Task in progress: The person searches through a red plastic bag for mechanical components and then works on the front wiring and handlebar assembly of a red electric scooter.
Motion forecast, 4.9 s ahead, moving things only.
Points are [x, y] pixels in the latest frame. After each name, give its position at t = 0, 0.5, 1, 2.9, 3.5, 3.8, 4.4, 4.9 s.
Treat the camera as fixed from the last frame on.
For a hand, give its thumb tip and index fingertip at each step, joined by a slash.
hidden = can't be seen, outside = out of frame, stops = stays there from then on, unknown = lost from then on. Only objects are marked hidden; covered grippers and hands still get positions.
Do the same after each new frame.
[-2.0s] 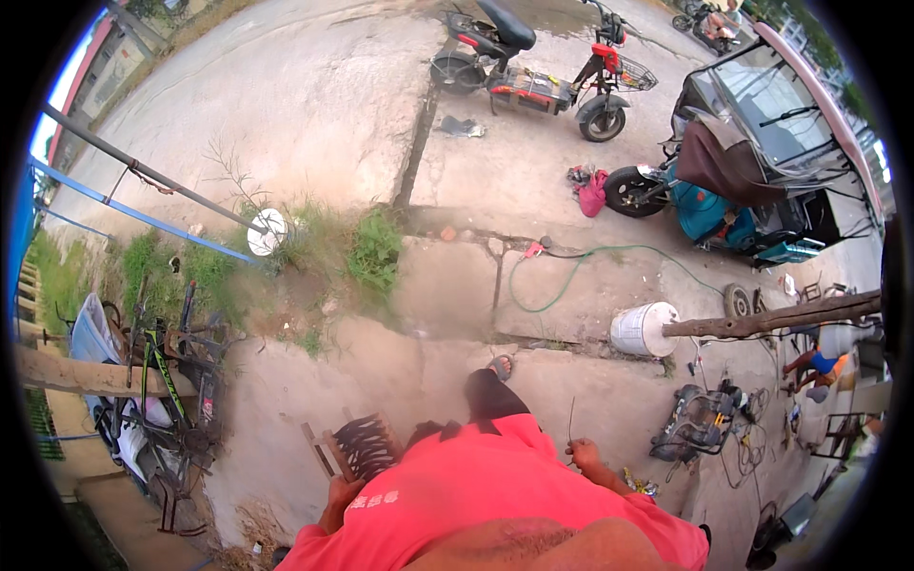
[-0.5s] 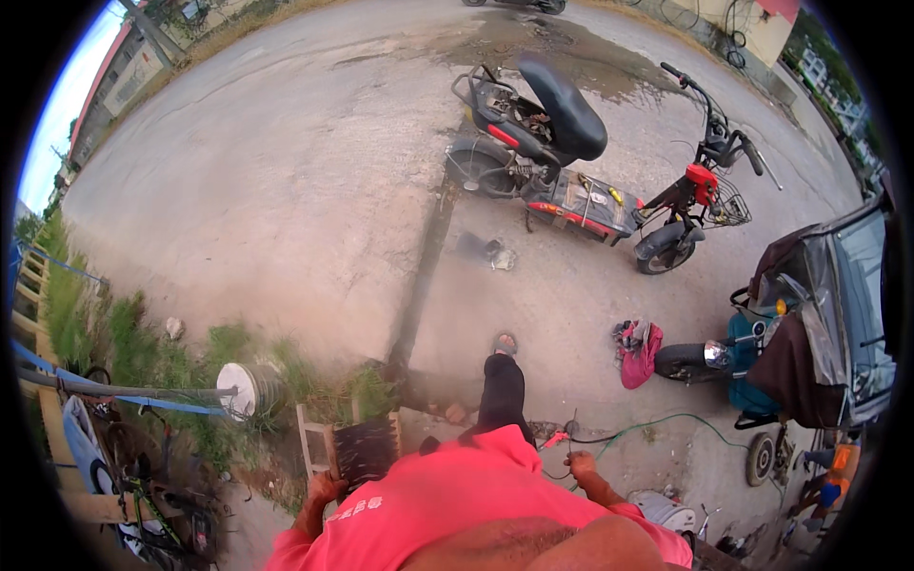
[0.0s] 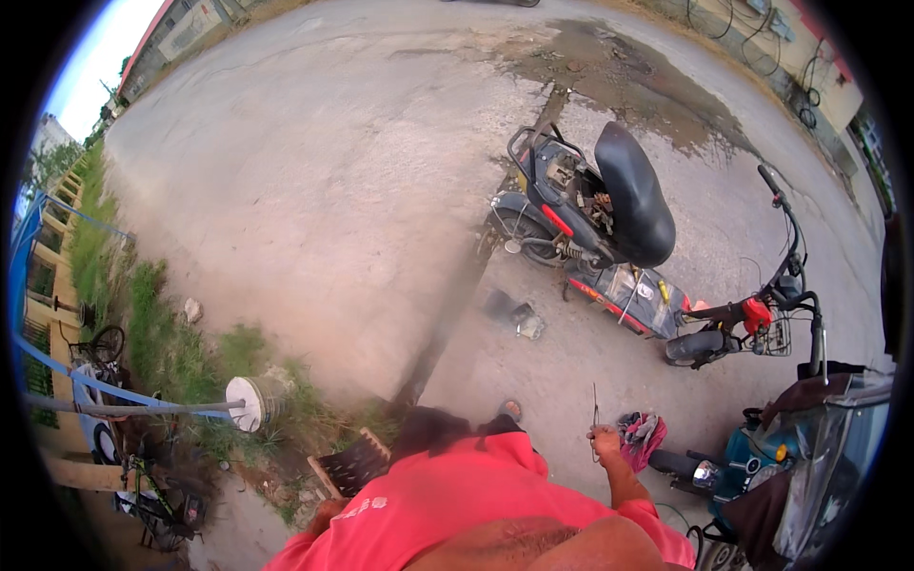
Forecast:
wooden folding stool with black woven seat: [351, 465] [324, 377] [304, 268] [591, 85] [676, 116] [720, 152] [728, 253] [681, 271]
short loose black wire: [594, 417] [520, 389] [458, 285] hidden hidden [626, 171] [642, 148] [654, 130]
left hand: [353, 501]/[352, 503] [321, 392]/[320, 396] [294, 268]/[293, 273] [570, 69]/[565, 68] [668, 106]/[666, 103] [715, 140]/[714, 137] [733, 239]/[732, 241] [687, 246]/[686, 242]
right hand: [592, 431]/[589, 430] [532, 378]/[531, 384] [458, 285]/[460, 294] [509, 163]/[507, 168] [588, 134]/[585, 139] [623, 162]/[619, 161] [646, 122]/[643, 125] [658, 113]/[655, 119]

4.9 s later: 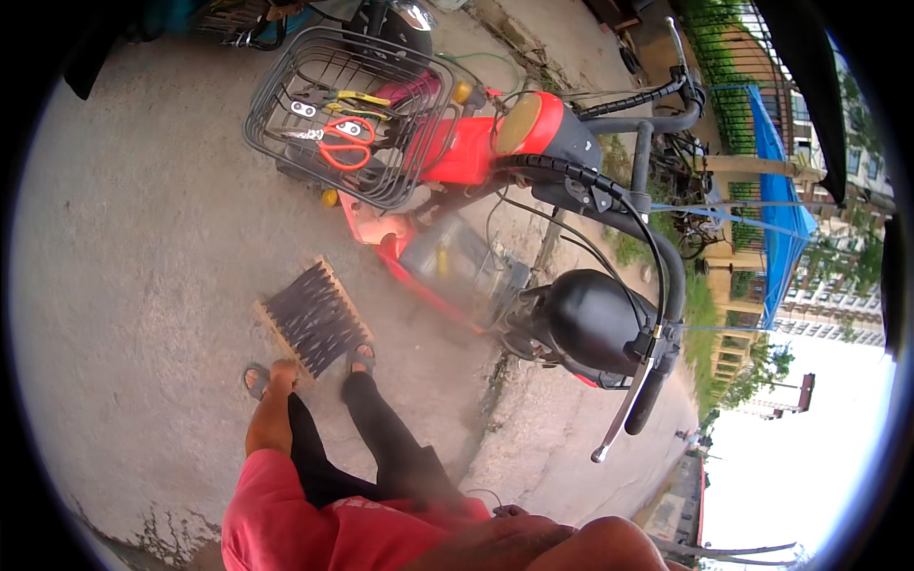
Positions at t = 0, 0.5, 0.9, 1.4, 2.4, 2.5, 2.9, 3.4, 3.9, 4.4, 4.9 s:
short loose black wire: [488, 495] [459, 450] [543, 385] [653, 315] [646, 371] [648, 366] [648, 367] [652, 360] [651, 365] [662, 360] [524, 341]
red scooter's handlebar and headlight assembly with basket: [554, 140] [554, 140] [554, 140] [556, 144] [531, 178] [530, 173] [533, 173] [542, 155] [538, 155] [553, 127] [539, 147]
black scooter front wiring cable: hidden hidden hidden [566, 116] [535, 119] [532, 118] [523, 128] [503, 138] [488, 142] [495, 139] [502, 128]
left hand: [298, 362]/[297, 370] [250, 370]/[253, 370] [187, 368]/[189, 368] [396, 91]/[389, 104] [499, 112]/[484, 120] [494, 113]/[481, 121] [475, 130]/[471, 139] [469, 145]/[465, 152] [468, 152]/[463, 160] [472, 153]/[468, 161] [351, 316]/[350, 315]
right hand: [498, 520]/[494, 510] [479, 473]/[474, 473] [572, 377]/[568, 376] [655, 336]/[642, 330] [612, 382]/[620, 372] [614, 380]/[621, 370] [617, 380]/[621, 372] [627, 373]/[625, 365] [617, 378]/[622, 369] [639, 368]/[631, 370] [630, 369]/[620, 377]

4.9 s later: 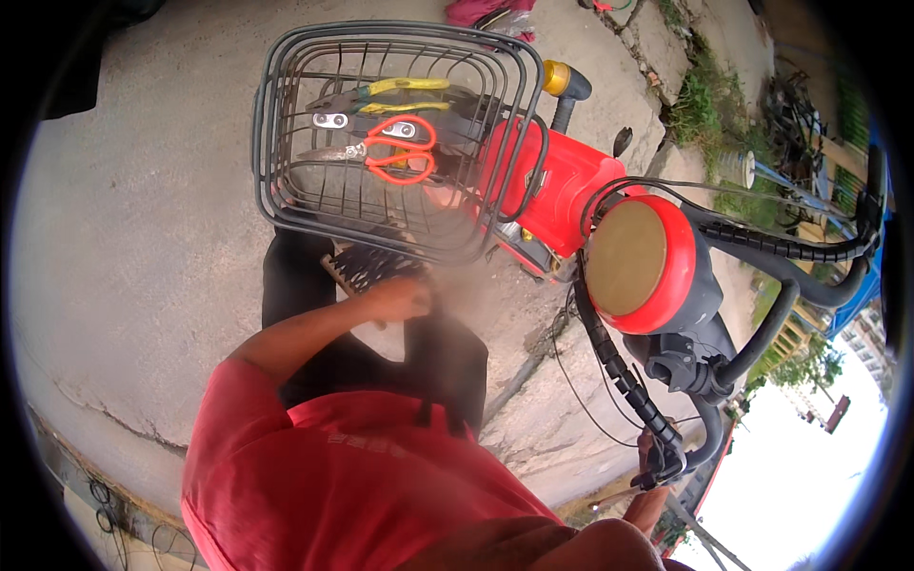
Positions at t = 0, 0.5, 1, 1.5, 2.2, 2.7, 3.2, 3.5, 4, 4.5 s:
wooden folding stool with black woven seat: [371, 270] [377, 293] [365, 305] [371, 300] hidden hidden hidden hidden hidden hidden
short loose black wire: [583, 359] [498, 302] hidden hidden [427, 233] [455, 259] [476, 247] hidden hidden hidden
red scooter's handlebar and headlight assembly with basket: [660, 271] [636, 261] stops
black scooter front wiring cable: [621, 184] [621, 184] [621, 184] [621, 184] [621, 184] [621, 184] [621, 184] [621, 184] [621, 184] [586, 290]
left hand: [423, 308]/[423, 302] [364, 247]/[360, 238] [349, 281]/[347, 274] [370, 289]/[368, 282] [431, 253]/[431, 235] [436, 279]/[447, 255] [437, 276]/[444, 257] [435, 278]/[444, 262] [432, 278]/[443, 262] [425, 276]/[434, 260]
right hand: [667, 426]/[656, 427] [489, 315]/[484, 317] [401, 278]/[405, 267] [377, 296]/[380, 292] [400, 255]/[396, 260] [439, 252]/[426, 244] [508, 208]/[507, 212] [506, 207]/[536, 207] [529, 241]/[547, 232] [603, 326]/[611, 301]

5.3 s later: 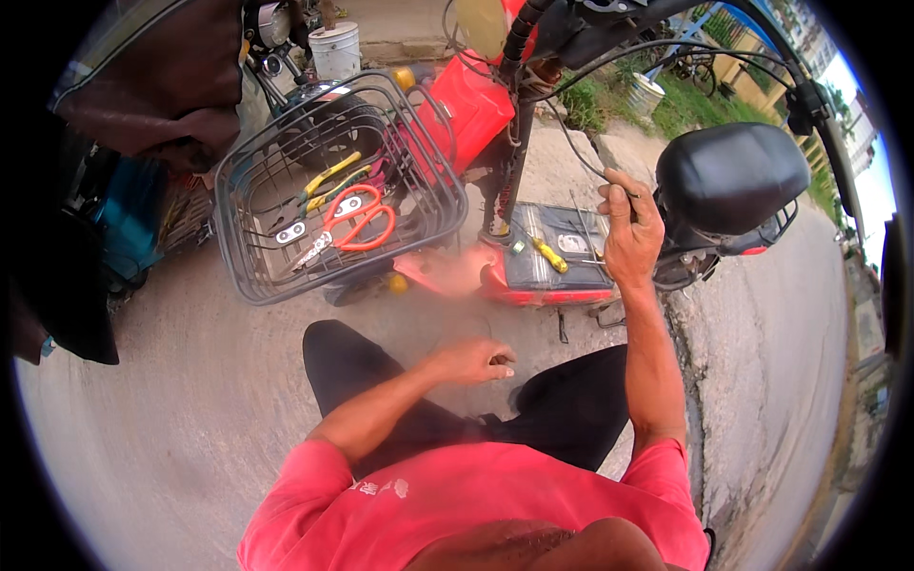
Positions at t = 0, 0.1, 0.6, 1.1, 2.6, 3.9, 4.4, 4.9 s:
black scooter front wiring cable: [583, 157] [576, 154] [549, 132] [555, 124] [519, 98] [499, 94] [472, 106] [458, 110]
left hand: [508, 375]/[509, 359] [513, 377]/[519, 359] [467, 65]/[463, 74] [491, 65]/[497, 73] [482, 69]/[493, 79] [486, 73]/[496, 85] [469, 76]/[473, 94] [450, 87]/[460, 99]
right hand: [615, 190]/[610, 175] [612, 190]/[606, 177] [601, 175]/[594, 168] [596, 171]/[590, 165] [529, 109]/[530, 100] [531, 93]/[521, 91] [556, 156]/[578, 125] [473, 162]/[480, 147]

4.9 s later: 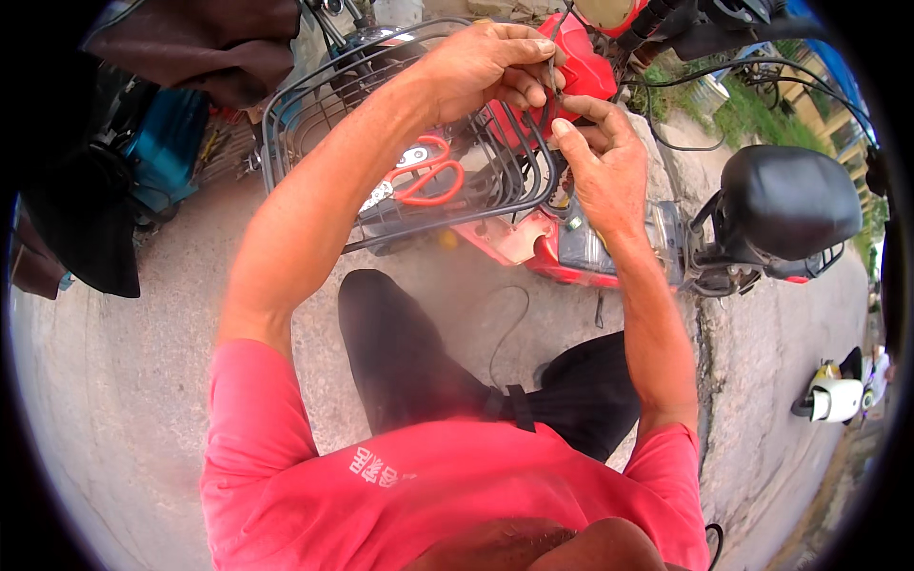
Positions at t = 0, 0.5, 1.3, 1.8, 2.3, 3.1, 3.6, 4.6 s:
black scooter front wiring cable: [553, 71] [564, 91] [557, 89] [575, 76] [579, 87] [569, 78] [580, 67] [575, 84]
left hand: [545, 46]/[554, 61] [553, 96]/[567, 99] [551, 95]/[544, 102] [566, 87]/[551, 89] [563, 102]/[573, 112] [555, 84]/[550, 83] [573, 104]/[564, 92] [558, 94]/[575, 103]
right hand: [561, 129]/[567, 114] [564, 119]/[555, 116] [555, 121]/[563, 115] [573, 102]/[577, 99] [582, 105]/[569, 111] [568, 105]/[564, 103] [568, 96]/[584, 82] [577, 98]/[557, 108]

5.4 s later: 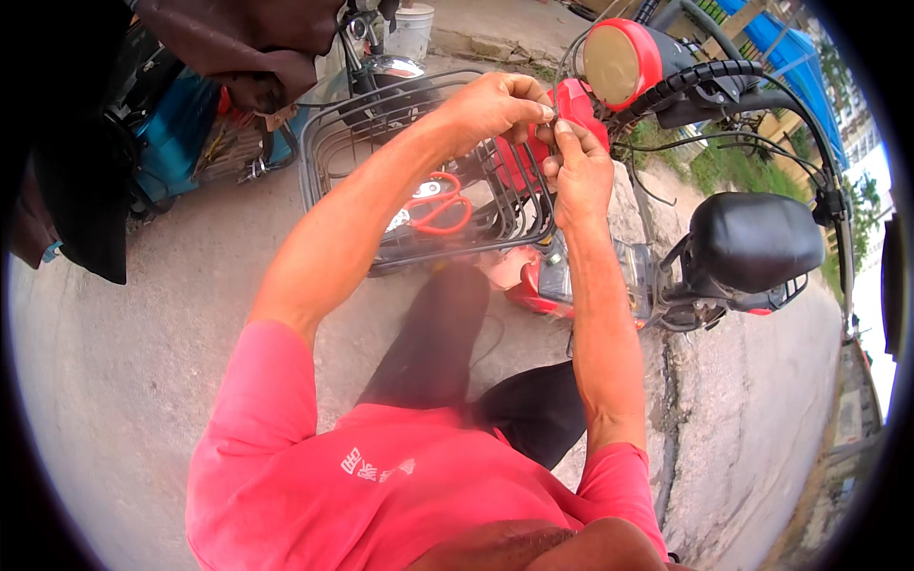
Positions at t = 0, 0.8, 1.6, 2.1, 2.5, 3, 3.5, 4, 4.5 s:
black scooter front wiring cable: [556, 108] [568, 84] [556, 105] [555, 98] [572, 89] [561, 108] [559, 103] [557, 101] [555, 97]
left hand: [549, 114]/[546, 115] [560, 116]/[559, 103] [542, 108]/[544, 111] [543, 102]/[540, 101] [564, 120]/[563, 103] [543, 86]/[538, 89] [552, 108]/[565, 114] [546, 103]/[543, 107] [545, 90]/[540, 95]

